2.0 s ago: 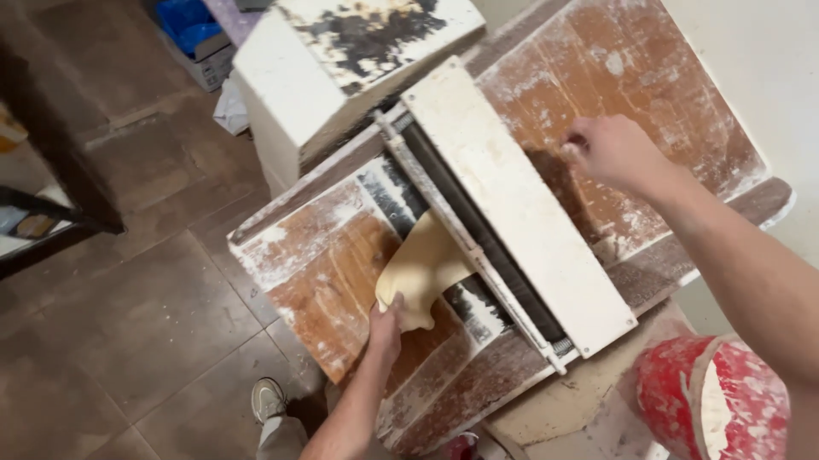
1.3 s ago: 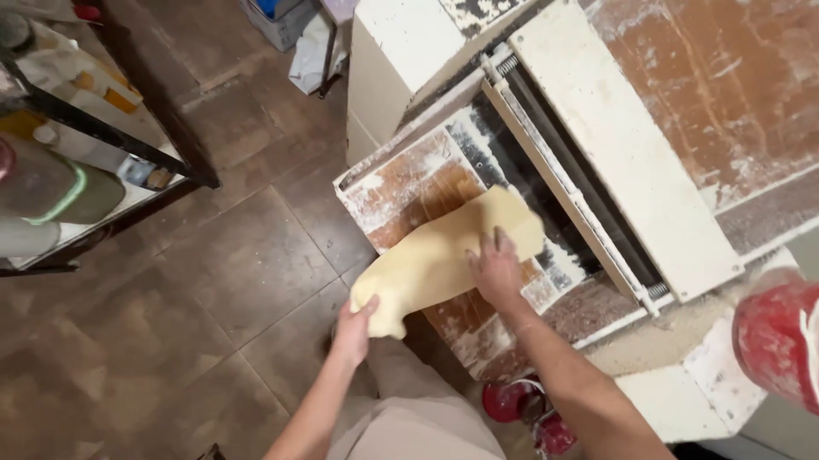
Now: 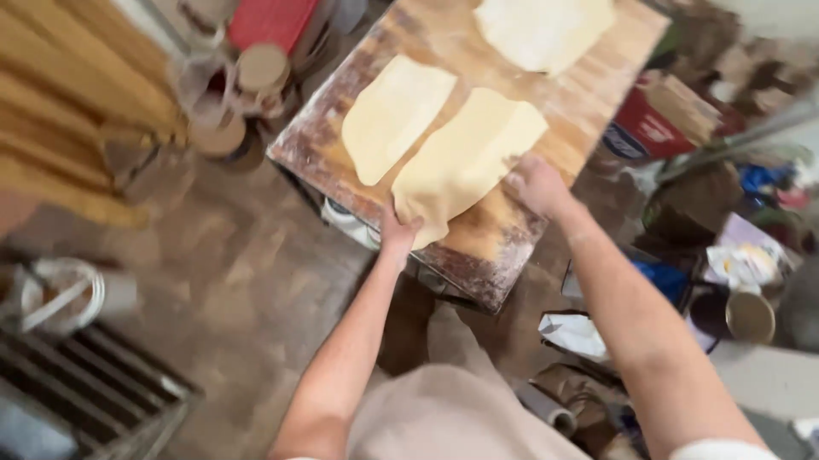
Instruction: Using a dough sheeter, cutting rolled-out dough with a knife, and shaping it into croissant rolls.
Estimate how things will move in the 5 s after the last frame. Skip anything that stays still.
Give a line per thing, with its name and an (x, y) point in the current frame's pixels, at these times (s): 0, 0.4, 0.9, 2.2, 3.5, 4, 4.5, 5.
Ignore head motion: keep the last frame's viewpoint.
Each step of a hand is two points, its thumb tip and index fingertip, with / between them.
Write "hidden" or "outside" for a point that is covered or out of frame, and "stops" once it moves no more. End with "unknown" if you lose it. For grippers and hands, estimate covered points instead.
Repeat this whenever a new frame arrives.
long rolled dough sheet: (466, 160) (458, 158) (474, 143) stops
shorter rolled dough sheet: (395, 115) (395, 115) (395, 115) (516, 238) outside outside outside outside
left hand: (417, 220)/(400, 196) (435, 233)/(408, 204) (490, 239)/(459, 200) (480, 177)/(479, 179) outside outside outside outside
right hand: (507, 174)/(510, 154) (474, 110)/(463, 91) (413, 190)/(398, 175) (612, 261)/(588, 253) outside outside outside outside

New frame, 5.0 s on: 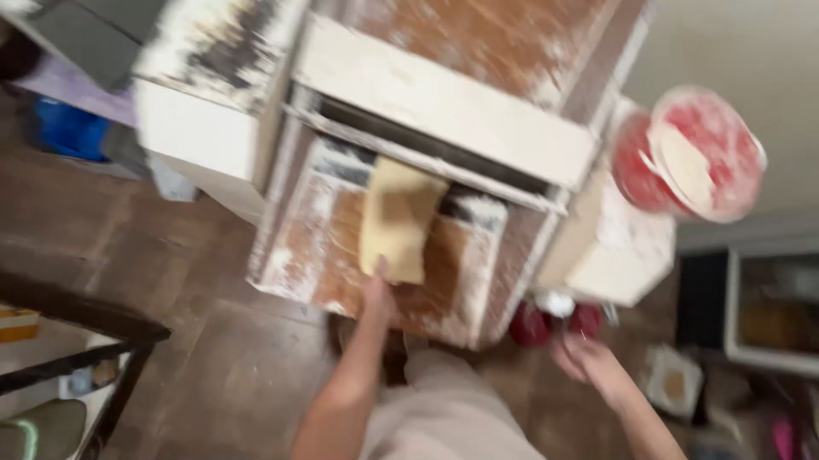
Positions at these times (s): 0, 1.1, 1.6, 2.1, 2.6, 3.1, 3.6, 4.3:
shorter rolled dough sheet: (399, 220) (248, 380) outside outside outside outside outside outside
left hand: (381, 255)/(383, 255) outside/(113, 436) outside outside outside outside outside outside
right hand: (571, 339)/(559, 342) (225, 337)/(224, 328) outside outside outside outside outside outside

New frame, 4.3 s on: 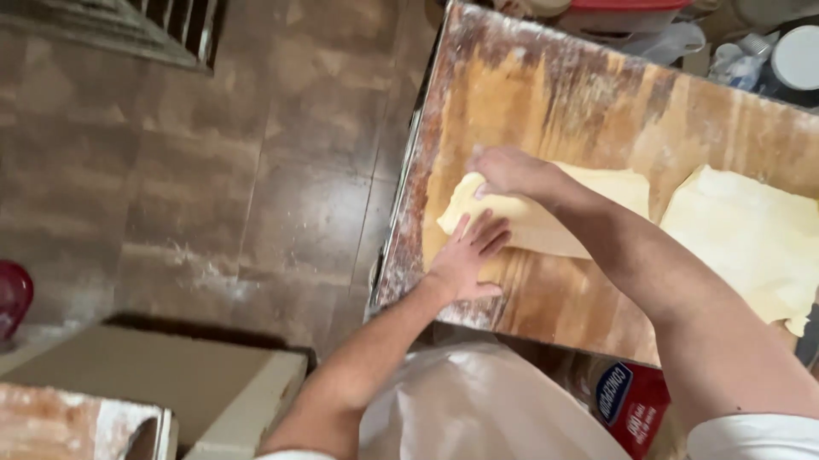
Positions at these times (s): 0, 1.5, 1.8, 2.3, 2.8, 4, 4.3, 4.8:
wooden-handled knife: hidden (742, 363) (494, 206) (466, 193) (461, 207) (453, 219) (455, 213) (458, 222)
left hand: (498, 292)/(507, 230) (460, 176)/(447, 170) (471, 171)/(451, 171) (463, 174)/(451, 170) (459, 171)/(450, 168) stops
right hand: (476, 191)/(472, 169) (673, 370)/(672, 374) (480, 239)/(493, 246) (454, 219)/(466, 224) (445, 238)/(462, 240) (436, 253)/(449, 261) (436, 248)/(450, 256) (442, 254)/(455, 262)

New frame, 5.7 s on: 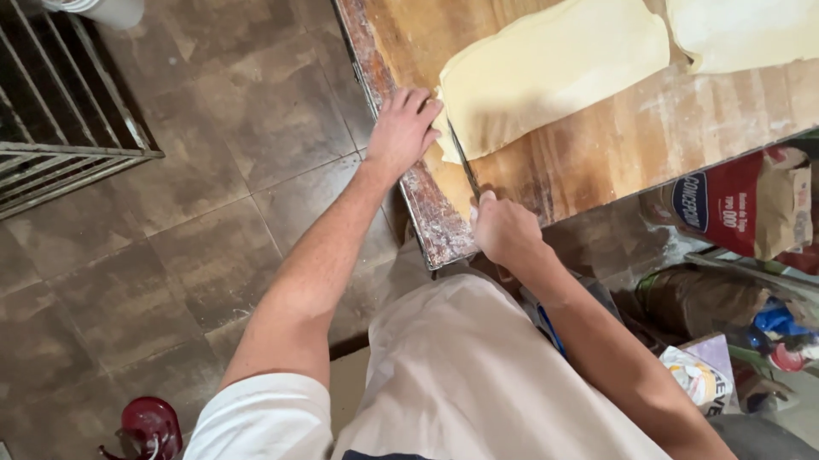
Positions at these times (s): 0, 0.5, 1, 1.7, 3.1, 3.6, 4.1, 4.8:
wooden-handled knife: (466, 169) (504, 258) (764, 182) outside (523, 111) (469, 87) (477, 93) (487, 121)
small dough scrap: (445, 138) (409, 143) (647, 207) outside hidden hidden hidden hidden
left hand: (439, 137)/(438, 104) (399, 147)/(394, 133) (697, 202)/(709, 173) (493, 185)/(478, 162) (438, 83)/(421, 82) (450, 83)/(435, 81) (450, 78)/(435, 74) (444, 80)/(433, 81)
right hand: (475, 211)/(489, 211) (519, 290)/(540, 297) (698, 215)/(710, 194) outside (538, 147)/(542, 146) (481, 125)/(498, 124) (491, 129)/(504, 127) (506, 162)/(520, 154)

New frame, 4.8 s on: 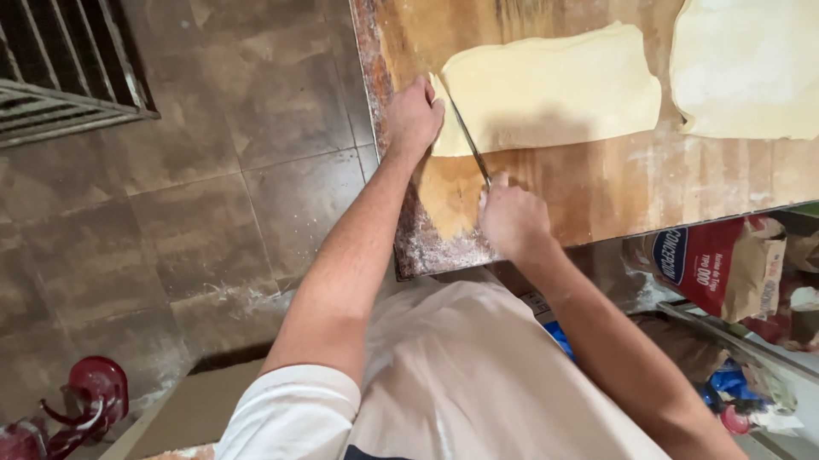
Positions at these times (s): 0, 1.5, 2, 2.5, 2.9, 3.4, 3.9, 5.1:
wooden-handled knife: (473, 151) (488, 101) (478, 101) (485, 109) (473, 142) (480, 157) (478, 195) (361, 166)
dough triangle: (448, 130) (386, 39) stops
dough triangle: hidden hidden hidden (464, 110) (461, 100) (456, 117) (456, 116) (432, 20)
left hand: (440, 102)/(429, 100) (457, 71)/(445, 41) (454, 72)/(445, 49) (450, 78)/(444, 66) (452, 81)/(445, 68) (449, 102)/(436, 89) (442, 103)/(433, 91) (259, 263)/(258, 262)
right hand: (485, 194)/(501, 188) (483, 139)/(500, 138) (471, 143)/(489, 145) (487, 150)/(491, 175) (462, 186)/(483, 181) (473, 204)/(489, 206) (472, 238)/(486, 239) (380, 200)/(378, 209)

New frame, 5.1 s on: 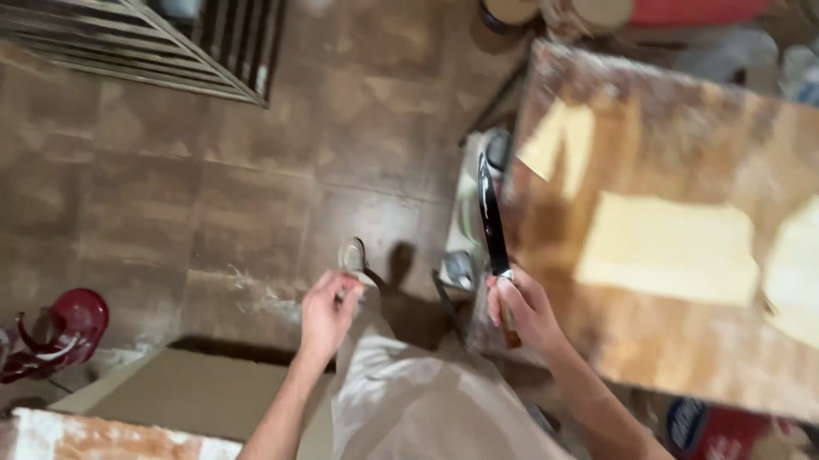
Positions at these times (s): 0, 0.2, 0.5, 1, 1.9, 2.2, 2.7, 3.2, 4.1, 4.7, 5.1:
wooden-handled knife: (495, 243) (421, 161) (386, 99) outside outside outside outside outside outside outside outside
left hand: (359, 287)/(358, 285) (271, 297)/(267, 287) (172, 185)/(173, 185) outside outside outside outside outside outside outside outside
right hand: (503, 279)/(493, 284) (431, 183)/(426, 194) (394, 121)/(399, 129) outside outside outside outside outside outside outside outside

